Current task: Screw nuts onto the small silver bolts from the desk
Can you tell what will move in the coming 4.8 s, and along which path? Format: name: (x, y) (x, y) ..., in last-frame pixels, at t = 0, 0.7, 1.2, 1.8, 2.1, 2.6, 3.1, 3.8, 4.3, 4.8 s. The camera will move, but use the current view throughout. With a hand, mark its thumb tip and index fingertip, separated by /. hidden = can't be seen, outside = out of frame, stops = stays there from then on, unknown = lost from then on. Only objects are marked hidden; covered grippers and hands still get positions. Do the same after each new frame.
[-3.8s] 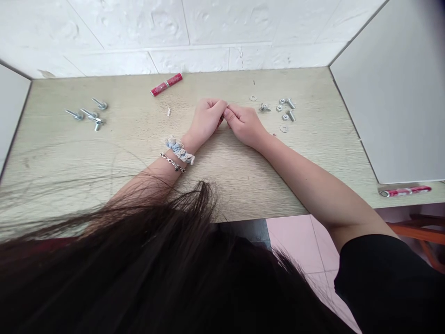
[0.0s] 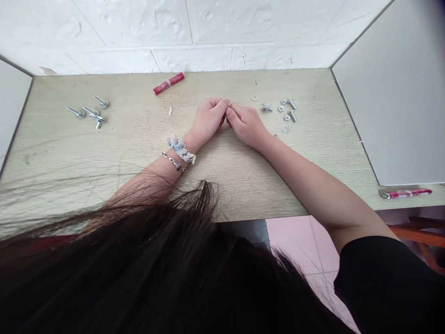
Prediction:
right hand: (224, 107)/(222, 123) (223, 106)/(222, 123) (223, 106)/(222, 124) (222, 106)/(222, 124) (219, 109)/(223, 124) (222, 107)/(224, 123) (222, 109)/(221, 117) (222, 111)/(221, 112) (224, 105)/(222, 120) (220, 111)/(222, 116)

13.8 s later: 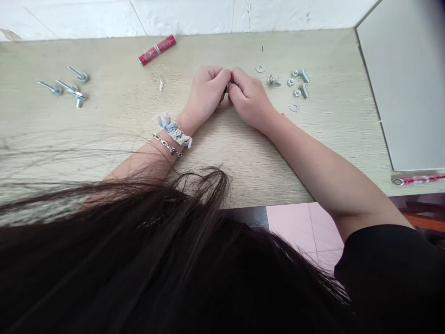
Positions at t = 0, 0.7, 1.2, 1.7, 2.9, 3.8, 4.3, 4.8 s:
right hand: (223, 82)/(231, 95) (222, 80)/(228, 97) (221, 79)/(228, 97) (224, 84)/(229, 97) (233, 94)/(230, 92) (230, 94)/(231, 94) stops

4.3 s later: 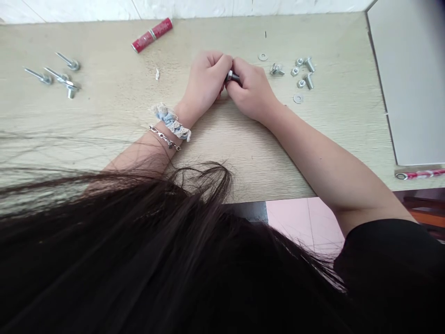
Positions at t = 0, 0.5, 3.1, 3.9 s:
small silver bolt: (234, 77) (235, 78) (220, 56) (215, 89)
silver hex nut: (230, 75) (232, 77) (218, 60) (212, 89)
left hand: (227, 64)/(223, 81) (234, 61)/(224, 80) (212, 59)/(220, 62) (216, 78)/(213, 89)

